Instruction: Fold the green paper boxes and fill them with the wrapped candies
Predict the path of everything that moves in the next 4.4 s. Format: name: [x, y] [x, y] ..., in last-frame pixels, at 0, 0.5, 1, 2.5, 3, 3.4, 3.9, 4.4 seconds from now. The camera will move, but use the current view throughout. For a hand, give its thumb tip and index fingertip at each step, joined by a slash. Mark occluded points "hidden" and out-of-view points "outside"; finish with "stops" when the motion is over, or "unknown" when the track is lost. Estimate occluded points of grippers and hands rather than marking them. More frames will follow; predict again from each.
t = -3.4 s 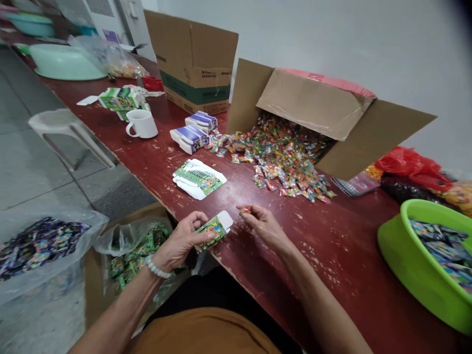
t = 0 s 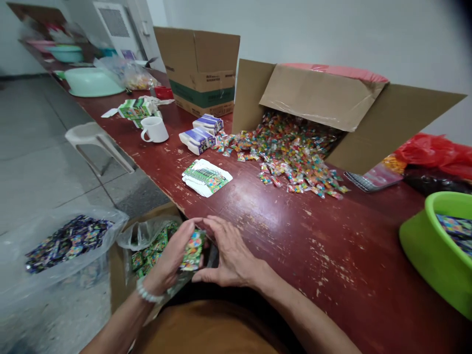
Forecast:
green paper box: [211, 176] [212, 175] [223, 187] [239, 221] [232, 238] [228, 241] [235, 236] [236, 237]
left hand: [194, 225]/[200, 221] [218, 187]/[210, 179] [221, 189]/[215, 189] [238, 224]/[226, 198] [236, 221]/[234, 223] [230, 213]/[243, 217] [233, 210]/[252, 224] [237, 214]/[252, 218]
right hand: [197, 277]/[205, 221] [234, 228]/[230, 214] [240, 213]/[247, 198] [245, 214]/[252, 199] [240, 220]/[242, 210] [238, 220]/[235, 219] [242, 214]/[242, 217] [243, 214]/[244, 219]

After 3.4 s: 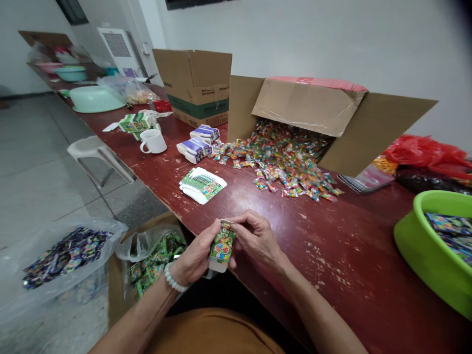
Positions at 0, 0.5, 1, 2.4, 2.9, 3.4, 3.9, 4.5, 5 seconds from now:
green paper box: [222, 246] [229, 241] [231, 241] [202, 228] [226, 236] [231, 239] [228, 240] [223, 240] [221, 240]
wrapped candy: hidden hidden hidden [253, 204] [239, 214] hidden hidden hidden hidden
left hand: [224, 219]/[237, 222] [227, 216]/[246, 229] [231, 219]/[246, 223] [210, 236]/[212, 225] [232, 248]/[240, 230] [236, 246]/[244, 223] [229, 219]/[240, 225] [223, 213]/[238, 215] [226, 216]/[236, 216]
right hand: [231, 225]/[228, 225] [235, 220]/[236, 223] [236, 219]/[238, 225] [254, 209]/[254, 201] [240, 210]/[246, 209] [239, 222]/[234, 226] [239, 222]/[241, 213] [230, 228]/[229, 229] [221, 244]/[223, 230]

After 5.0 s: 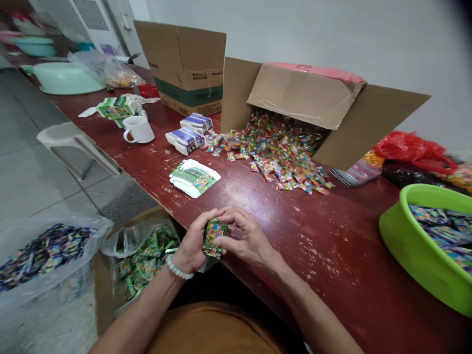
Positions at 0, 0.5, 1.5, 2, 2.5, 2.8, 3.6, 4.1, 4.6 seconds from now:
green paper box: [215, 238] [209, 247] hidden hidden hidden hidden hidden hidden hidden
green paper box: [198, 176] [198, 176] [202, 177] [219, 203] [229, 218] [227, 243] [223, 226] [227, 230] [221, 244]
left hand: [220, 211]/[231, 212] [210, 216]/[224, 217] [209, 188]/[202, 179] [214, 197]/[210, 200] [225, 211]/[222, 216] [231, 252]/[248, 250] [240, 235]/[238, 234] [229, 228]/[222, 211] [227, 224]/[223, 220]
right hand: [215, 242]/[218, 227] [203, 265]/[205, 222] [226, 232]/[221, 222] [235, 215]/[239, 202] [244, 207]/[243, 202] [238, 216]/[234, 215] [231, 222]/[226, 219] [232, 218]/[231, 212] [229, 224]/[229, 217]

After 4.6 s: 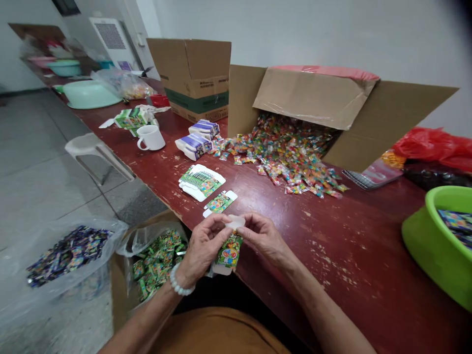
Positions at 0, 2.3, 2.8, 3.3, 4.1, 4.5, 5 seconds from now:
green paper box: [229, 250] hidden hidden [216, 247] [249, 258] [234, 290] [218, 343]
heap of wrapped candies: [302, 176] [292, 172] [270, 188] [273, 199] stops
right hand: [236, 229]/[236, 222] [308, 165]/[312, 167] [285, 185]/[284, 181] [307, 178]/[303, 185] [267, 238]/[263, 243] [248, 269]/[246, 260] [230, 325]/[239, 315]

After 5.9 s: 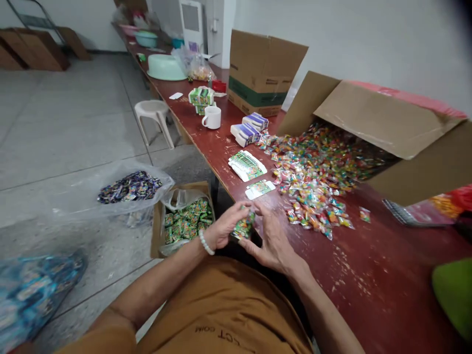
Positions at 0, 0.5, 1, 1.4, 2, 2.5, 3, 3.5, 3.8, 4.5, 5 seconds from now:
green paper box: [260, 189] [260, 187] [263, 206] [266, 229] [266, 224] [277, 223] [266, 231] [261, 226] stops
left hand: [252, 208]/[253, 206] [255, 190]/[252, 178] unknown
right hand: [248, 239]/[258, 204] [260, 226]/[263, 210] [280, 213]/[284, 205] [286, 212]/[282, 204] [291, 221]/[287, 207] [297, 213]/[301, 207] [289, 214]/[289, 212] [284, 217]/[281, 218] [285, 208]/[284, 210] [283, 211]/[282, 216] [284, 212]/[283, 217]

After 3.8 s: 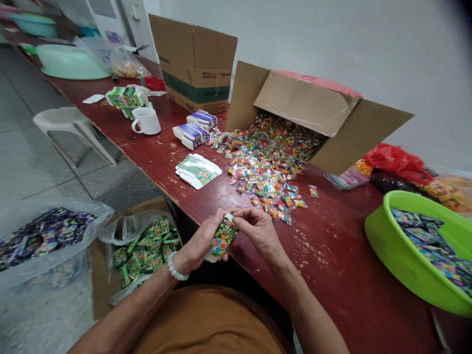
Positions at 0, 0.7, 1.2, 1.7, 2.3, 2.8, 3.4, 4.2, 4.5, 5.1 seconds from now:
green paper box: [223, 237] [222, 238] [224, 239] [229, 237] [216, 233] [213, 232] [238, 239] [231, 242] [228, 241] [218, 241]
wrapped candy: hidden hidden hidden [286, 215] [283, 214] [294, 209] hidden hidden hidden hidden
left hand: [224, 210]/[238, 211] [227, 213]/[239, 213] [229, 214]/[239, 214] [235, 218]/[239, 214] [223, 228]/[224, 214] [218, 235]/[215, 219] [248, 240]/[250, 228] [232, 210]/[249, 216] [233, 211]/[248, 216] [222, 210]/[240, 218]
right hand: [233, 220]/[232, 220] [233, 221]/[234, 226] [235, 222]/[236, 227] [244, 222]/[240, 218] [284, 214]/[287, 213] [293, 209]/[295, 211] [257, 224]/[253, 222] [242, 228]/[238, 229] [239, 226]/[238, 229] [216, 256]/[217, 220]

